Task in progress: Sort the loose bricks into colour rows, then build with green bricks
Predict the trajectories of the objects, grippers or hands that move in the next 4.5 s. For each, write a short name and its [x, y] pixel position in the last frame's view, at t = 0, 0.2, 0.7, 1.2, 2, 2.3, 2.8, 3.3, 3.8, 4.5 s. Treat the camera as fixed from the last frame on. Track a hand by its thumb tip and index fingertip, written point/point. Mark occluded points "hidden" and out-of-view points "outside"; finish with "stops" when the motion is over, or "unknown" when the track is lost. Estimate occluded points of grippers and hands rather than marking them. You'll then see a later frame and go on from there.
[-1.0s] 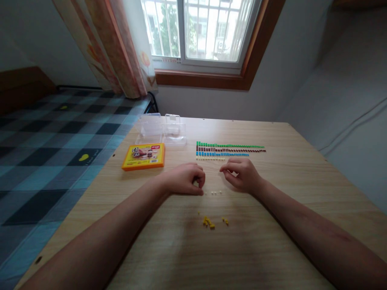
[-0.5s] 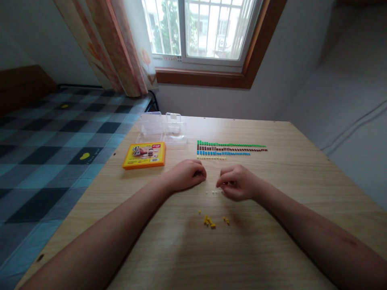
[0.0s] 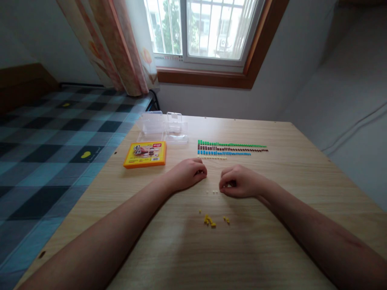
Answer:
small white brick: [221, 191] [220, 191] [224, 181] [227, 181] [229, 157] stops
small white brick: hidden hidden hidden hidden hidden hidden hidden hidden [206, 176] [233, 157]
left hand: [205, 174]/[206, 178] [205, 174]/[206, 178] [204, 174]/[205, 177] [204, 174]/[205, 178] [204, 174]/[206, 177] [204, 174]/[206, 178] [205, 174]/[206, 177] [205, 174]/[206, 177] [198, 169]/[197, 169] [199, 169]/[195, 169]
right hand: [227, 190]/[222, 193] [226, 190]/[224, 195] [229, 181]/[233, 187] [231, 182]/[230, 186] [231, 158]/[228, 159] [231, 158]/[228, 160] [229, 158]/[227, 159] [231, 157]/[228, 157] [212, 175]/[208, 175] [234, 158]/[231, 159]

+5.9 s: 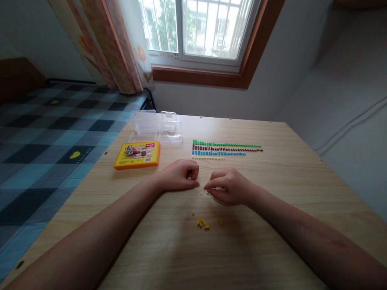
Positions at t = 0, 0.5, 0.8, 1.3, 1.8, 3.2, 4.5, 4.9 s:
small white brick: [207, 193] [208, 193] [207, 193] [228, 159] [229, 158] [226, 160] stops
small white brick: [210, 193] [210, 193] [210, 193] [210, 193] [210, 193] [211, 193] [214, 181] [214, 180]
small white brick: [201, 193] hidden hidden hidden hidden [202, 192] [204, 181] [203, 183]
left hand: [197, 185]/[191, 182] [197, 194]/[203, 194] [198, 194]/[204, 195] [198, 192]/[207, 185] [199, 191]/[206, 184] [199, 194]/[204, 192] [203, 179]/[204, 182] [200, 179]/[205, 180]
right hand: [211, 191]/[206, 194] [214, 194]/[209, 198] [211, 193]/[208, 197] [229, 158]/[228, 160] [230, 157]/[227, 158] [216, 192]/[211, 194] [219, 174]/[215, 176] [218, 181]/[214, 183]

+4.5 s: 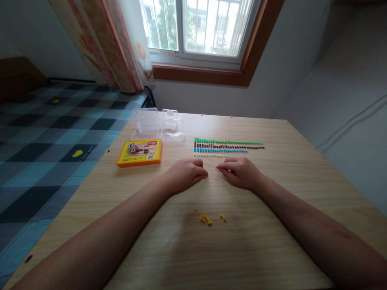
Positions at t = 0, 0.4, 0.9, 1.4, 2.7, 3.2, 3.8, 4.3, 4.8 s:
small white brick: [216, 178] [215, 177] [222, 164] [230, 156] [230, 156] hidden hidden hidden hidden
small white brick: [206, 178] [205, 180] hidden hidden [204, 177] [233, 154] [231, 155] [232, 155] hidden
left hand: [205, 176]/[206, 179] [202, 176]/[206, 177] [203, 177]/[205, 180] [205, 175]/[205, 179] [201, 162]/[198, 170] [201, 165]/[197, 173] [201, 168]/[199, 172] [201, 168]/[199, 172] [202, 181]/[198, 182]
right hand: [221, 171]/[216, 173] [219, 178]/[215, 179] [226, 164]/[223, 168] [232, 155]/[230, 157] [206, 178]/[204, 180] [235, 154]/[231, 155] [233, 155]/[230, 156] [235, 156]/[230, 157] [229, 164]/[224, 164]

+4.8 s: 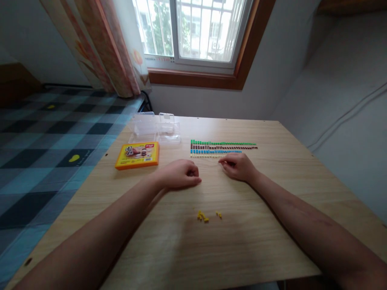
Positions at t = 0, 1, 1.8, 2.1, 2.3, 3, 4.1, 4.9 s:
long yellow brick: [202, 215] [202, 211] [205, 187] [201, 182] [198, 173] [192, 167] [191, 162] [191, 162]
left hand: [198, 181]/[195, 183] [198, 207]/[193, 198] [200, 186]/[205, 189] [198, 182]/[200, 186] [196, 174]/[198, 177] [185, 164]/[188, 164] [187, 168]/[190, 162] [188, 165]/[190, 163]
right hand: [224, 164]/[219, 165] [215, 174]/[211, 175] [220, 169]/[215, 169] stops

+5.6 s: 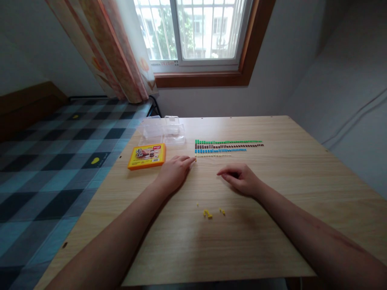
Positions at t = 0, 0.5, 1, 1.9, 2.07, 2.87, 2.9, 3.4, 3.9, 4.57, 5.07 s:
yellow brick: [210, 217] [210, 215] [210, 208] [210, 193] [212, 190] [217, 180] stops
left hand: [191, 166]/[195, 160] [197, 170]/[188, 175] [198, 172]/[189, 178] [202, 188]/[205, 192] [200, 186]/[202, 190] [199, 179]/[199, 183] stops
right hand: [222, 177]/[217, 178] [213, 215]/[211, 215] [213, 206]/[213, 211] [214, 192]/[212, 196] [217, 189]/[214, 192] [219, 181]/[217, 183] [220, 180]/[217, 182] [221, 191]/[217, 192] [219, 189]/[220, 194] [230, 184]/[222, 184] [240, 200]/[239, 209]

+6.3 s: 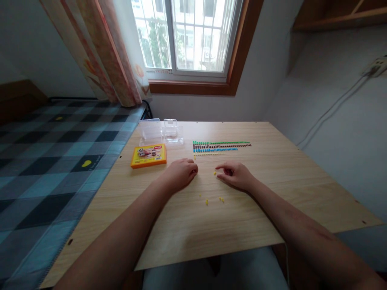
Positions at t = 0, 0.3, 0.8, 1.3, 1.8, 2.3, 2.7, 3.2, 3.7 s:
yellow brick: [215, 173] [215, 173] [215, 173] [215, 173] [215, 173] [213, 172] [213, 172] [210, 169] [196, 159]
left hand: [195, 172]/[195, 175] [194, 172]/[195, 175] [194, 171]/[195, 174] [195, 171]/[194, 174] [194, 172]/[194, 174] [195, 172]/[194, 175] [195, 172]/[194, 174] [194, 170]/[192, 173] [193, 167]/[189, 170]
right hand: [218, 176]/[216, 171] [227, 190]/[230, 185] [234, 189]/[222, 184] [250, 236]/[239, 238] [227, 186]/[226, 190] [216, 172]/[215, 173] [217, 174]/[214, 175] [213, 172]/[210, 172] [200, 161]/[198, 162]

